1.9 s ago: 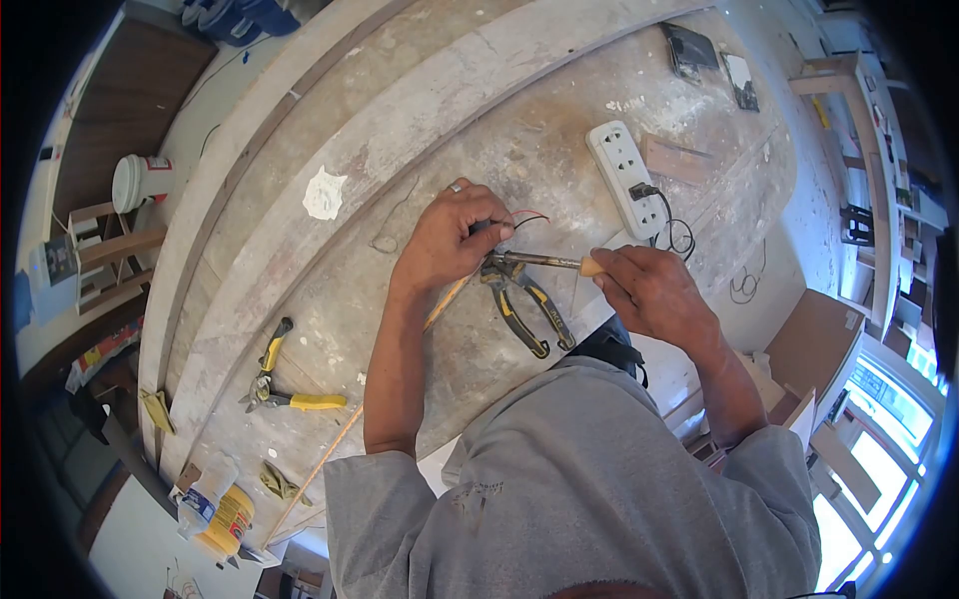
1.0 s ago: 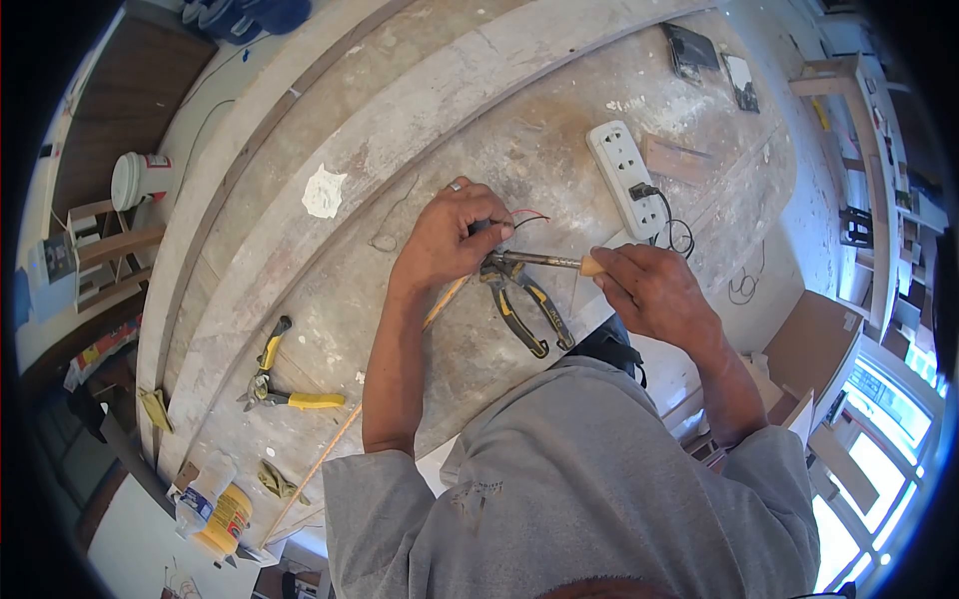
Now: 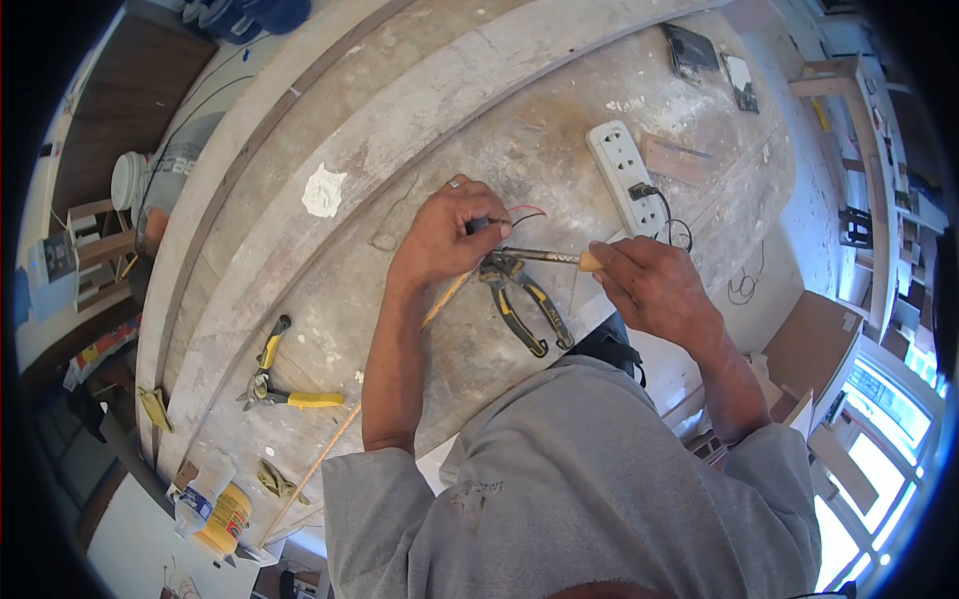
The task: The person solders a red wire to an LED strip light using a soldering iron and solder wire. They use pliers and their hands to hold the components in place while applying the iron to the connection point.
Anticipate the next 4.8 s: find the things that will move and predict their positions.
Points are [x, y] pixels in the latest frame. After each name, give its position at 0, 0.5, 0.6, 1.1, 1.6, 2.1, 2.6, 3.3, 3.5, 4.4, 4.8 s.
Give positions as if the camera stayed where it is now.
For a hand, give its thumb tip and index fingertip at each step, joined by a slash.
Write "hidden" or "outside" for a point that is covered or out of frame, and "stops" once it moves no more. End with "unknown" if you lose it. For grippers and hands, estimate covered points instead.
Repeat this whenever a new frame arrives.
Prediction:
soldering iron with wooden handle: [571, 259] [574, 261] [586, 266] [577, 215] [554, 203] [611, 196] [665, 207] [717, 454] [701, 434] [696, 326] [689, 315]
long LED strip light: [352, 416] [352, 416] [352, 416] [378, 389] [368, 398] [371, 403] [331, 503] outside outside [327, 580] [327, 572]
short black wire: [524, 217] [520, 224] [521, 226] [521, 226] [517, 226] [562, 218] [539, 274] hidden hidden hidden hidden
short red wire: [521, 207] [524, 203] [519, 217] [519, 217] [515, 219] [522, 217] [525, 279] [597, 419] [593, 409] [557, 302] [559, 294]
left hand: [502, 229]/[504, 221] [486, 225]/[505, 217] [471, 223]/[491, 206] [463, 297]/[453, 269] [449, 297]/[446, 281] [458, 299]/[451, 282] [421, 409]/[397, 399] [454, 556]/[435, 577] [457, 549]/[437, 570] [420, 500]/[391, 503] [419, 494]/[395, 492]
right hand: [605, 275]/[597, 246] [609, 276]/[600, 248] [620, 284]/[613, 256] [566, 246]/[576, 228] [561, 225]/[565, 210] [599, 220]/[601, 216] [597, 256]/[585, 250] [565, 546]/[519, 529] [539, 533]/[510, 510] [486, 447]/[463, 425] [490, 433]/[473, 415]

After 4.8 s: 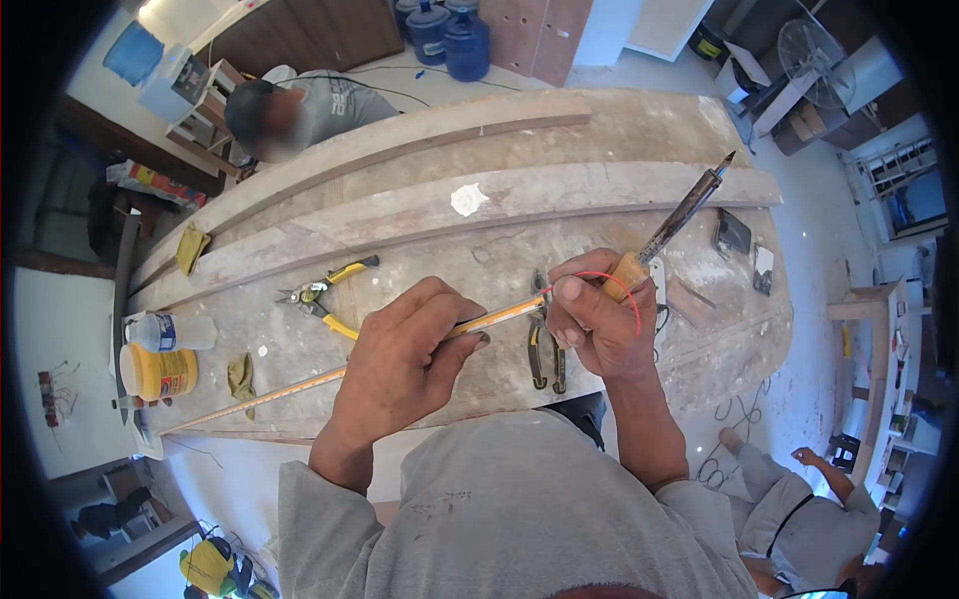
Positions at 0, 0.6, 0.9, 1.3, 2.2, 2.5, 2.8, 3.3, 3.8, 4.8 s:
soldering iron with wooden handle: [656, 243] [656, 243] [661, 245] [659, 258] [636, 323] [629, 320] [628, 321] [630, 325] stops
right hand: [565, 282]/[560, 273] [561, 276]/[560, 276] [572, 277]/[563, 270] [640, 300]/[624, 269] [665, 337]/[681, 292] [610, 269]/[588, 253] [605, 253]/[587, 253] [655, 347]/[672, 303] [662, 353]/[674, 319] [653, 359]/[669, 321]

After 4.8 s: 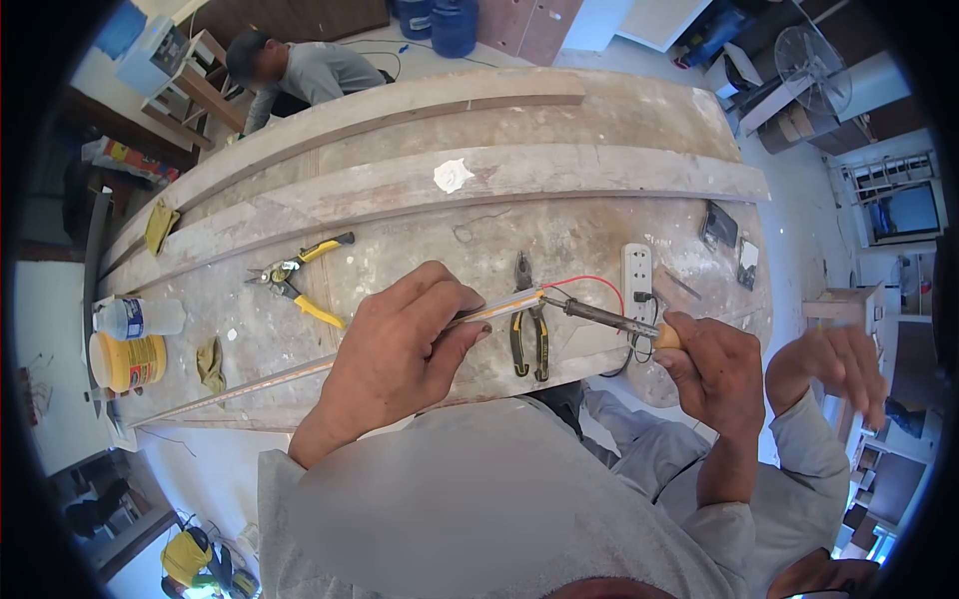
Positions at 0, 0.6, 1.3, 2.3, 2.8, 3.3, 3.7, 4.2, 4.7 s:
soldering iron with wooden handle: [626, 323] [625, 321] [628, 318] [627, 319] [629, 322] [632, 324] [625, 320] [637, 319] [584, 340]
long LED strip light: [324, 362] [324, 362] [326, 363] [326, 363] [326, 363] [327, 359] [330, 355] [355, 344] [373, 327]
short red wire: [592, 279] [590, 275] [590, 273] [589, 277] [589, 279] [590, 276] [589, 276] [582, 267] [553, 268]

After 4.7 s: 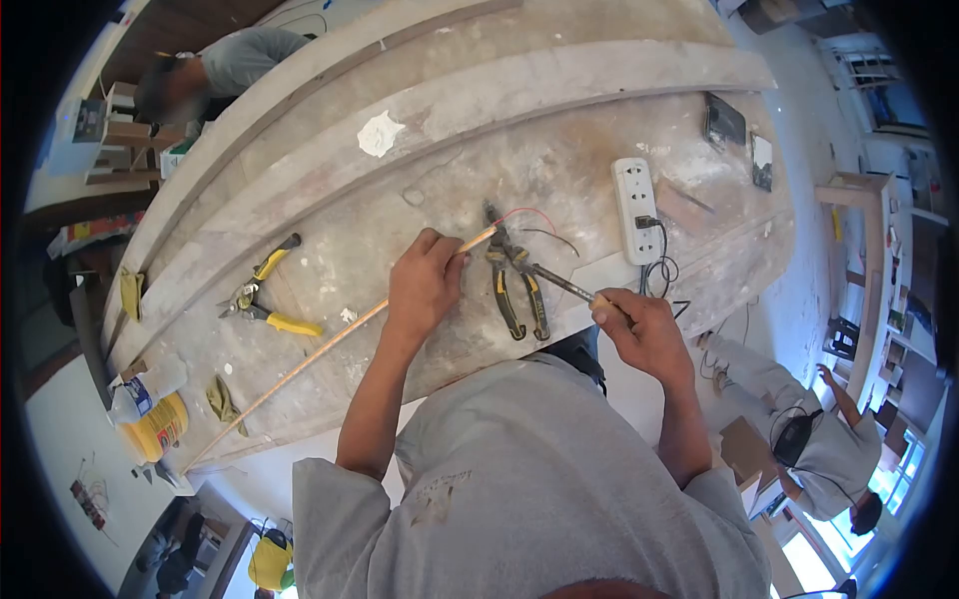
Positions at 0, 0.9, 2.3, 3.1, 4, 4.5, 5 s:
soldering iron with wooden handle: [581, 292] [555, 265] [559, 266] [558, 270] [566, 224] [559, 217] [542, 206]
long LED strip light: [342, 335] [346, 328] hidden [345, 329] [347, 330] [350, 328] [376, 310]
short black wire: [553, 234] [550, 233] hidden [548, 231] [548, 230] [534, 244] [523, 235]
right hand: [598, 313]/[600, 301] [575, 282]/[580, 263] [577, 281]/[579, 264] [578, 277]/[578, 270] [570, 250]/[581, 248] [561, 247]/[572, 246] [549, 235]/[559, 230]

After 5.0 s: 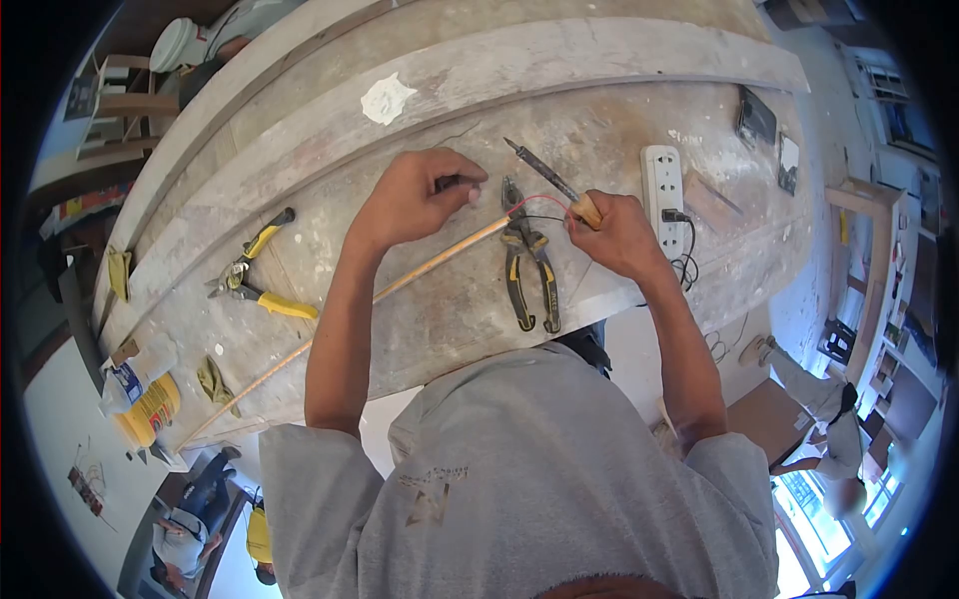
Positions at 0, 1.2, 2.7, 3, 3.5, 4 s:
soldering iron with wooden handle: [563, 187] [643, 191] [643, 210] [597, 284] [586, 264] [590, 262]
long LED strip light: [378, 297] [505, 253] [387, 292] [387, 292] [387, 292] [324, 347]
short black wire: [541, 217] hidden [502, 188] [533, 182] [502, 176] hidden
left hand: [468, 185]/[477, 171] [525, 240]/[542, 238] [502, 176]/[505, 173] [528, 186]/[531, 184] [489, 191]/[492, 185] [468, 253]/[472, 245]
right hand: [569, 220]/[580, 215] [633, 251]/[636, 243] [639, 254]/[645, 236] [612, 305]/[618, 281] [605, 284]/[608, 258] [603, 283]/[607, 261]

